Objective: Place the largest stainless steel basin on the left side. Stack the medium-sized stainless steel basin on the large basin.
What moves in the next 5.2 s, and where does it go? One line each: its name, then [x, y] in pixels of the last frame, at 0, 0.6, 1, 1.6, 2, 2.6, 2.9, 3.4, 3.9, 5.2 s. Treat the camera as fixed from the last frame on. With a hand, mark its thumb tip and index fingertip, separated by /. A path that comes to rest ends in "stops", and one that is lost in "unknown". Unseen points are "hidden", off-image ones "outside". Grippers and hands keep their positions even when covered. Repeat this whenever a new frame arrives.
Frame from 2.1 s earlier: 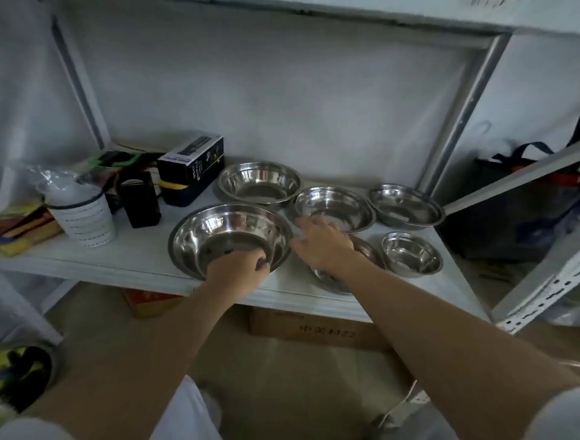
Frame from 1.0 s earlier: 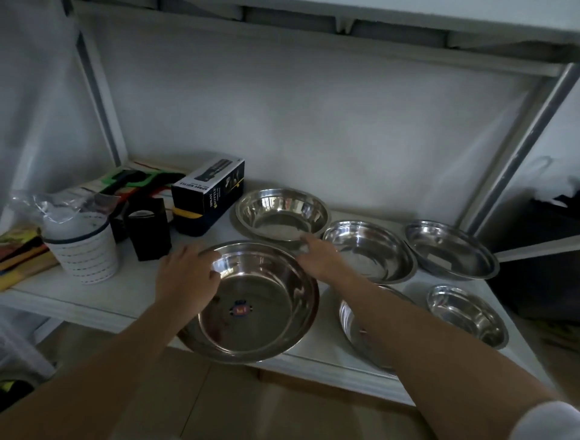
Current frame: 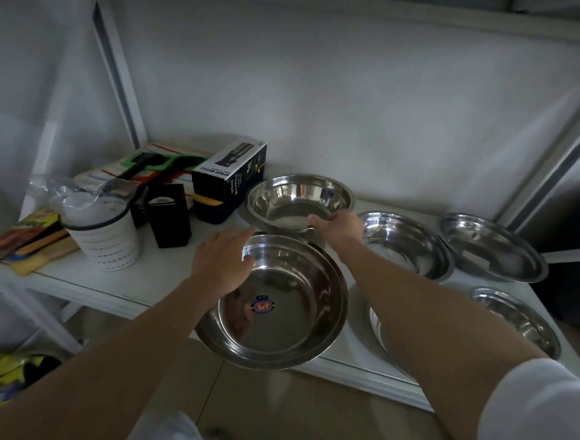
large plain steel basin: [299, 202] [282, 194] [271, 248] [266, 285] [268, 291] [264, 285] stops
medium steel basin with white label: [492, 248] [492, 248] [492, 248] [492, 248] [492, 248] [492, 248] [492, 248] [495, 247] [499, 247] [400, 242]
left hand: [249, 253]/[252, 223] [218, 202]/[209, 179] [191, 237]/[187, 230] [190, 263]/[190, 284] [194, 277]/[195, 292] [273, 267]/[272, 248] [337, 262]/[344, 246] [358, 251]/[363, 243] [380, 255]/[376, 252] [358, 246]/[347, 245]
right hand: [311, 218]/[320, 228] [362, 210]/[368, 177] [355, 232]/[356, 218] [342, 266]/[340, 260] [337, 272]/[337, 272] [397, 266]/[390, 257] [453, 263]/[450, 261] [470, 250]/[464, 255] [499, 259]/[509, 259] [449, 269]/[453, 259]

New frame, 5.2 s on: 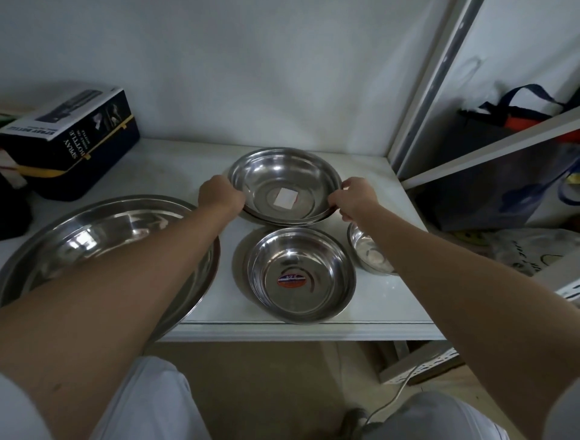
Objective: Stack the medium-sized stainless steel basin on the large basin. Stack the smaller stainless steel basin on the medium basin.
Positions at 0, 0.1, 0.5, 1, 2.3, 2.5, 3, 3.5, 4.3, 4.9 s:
large plain steel basin: [107, 259] [107, 259] [107, 259] [106, 270] [99, 248] stops
medium steel basin with white label: [284, 185] [283, 188] [285, 189] [269, 182] [94, 215] [95, 220] [112, 233] [109, 242] stops
small steel basin with red sticker: [301, 274] [301, 274] [301, 274] [301, 274] [301, 274] [301, 274] [301, 274] [301, 274] [300, 258] [94, 208]
left hand: [239, 196]/[232, 198] [240, 196]/[230, 198] [243, 193]/[233, 201] [222, 226]/[196, 224] [43, 239]/[27, 250] [49, 242]/[22, 250] [74, 240]/[51, 235] [254, 220]/[259, 206] [252, 238]/[266, 228] [41, 213]/[46, 204]
right hand: [334, 203]/[338, 194] [334, 204]/[336, 201] [333, 208]/[331, 205] [302, 200]/[306, 191] [183, 209]/[182, 206] [184, 213]/[182, 212] [191, 215]/[197, 204] [314, 223]/[318, 231] [334, 235]/[338, 235] [163, 194]/[156, 182]

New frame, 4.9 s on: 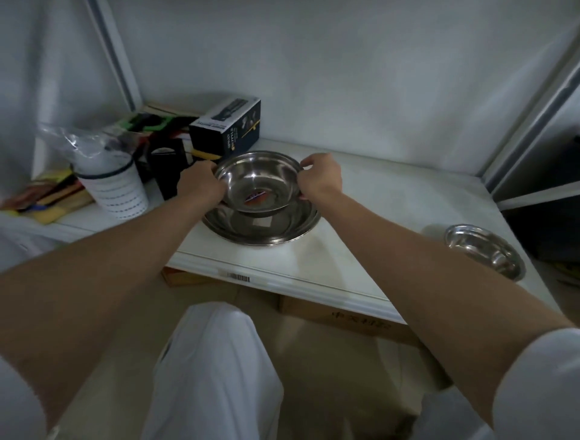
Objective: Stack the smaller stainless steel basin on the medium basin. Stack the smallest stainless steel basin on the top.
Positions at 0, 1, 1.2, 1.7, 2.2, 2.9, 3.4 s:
small steel basin with red sticker: [259, 182] [261, 204] stops
smallest steel basin: [484, 252] [484, 252] [484, 252] [467, 251] [446, 229] [284, 171] [263, 200]
left hand: [225, 181]/[224, 176] [262, 187]/[257, 178] [316, 189]/[312, 179] [422, 228]/[416, 215] [436, 220]/[426, 225] [258, 167]/[251, 154] [233, 198]/[232, 201]
right hand: [305, 179]/[297, 170] [309, 188]/[301, 187] [370, 198]/[367, 196] [502, 247]/[499, 243] [490, 242]/[473, 237] [323, 173]/[314, 176] [288, 198]/[284, 199]

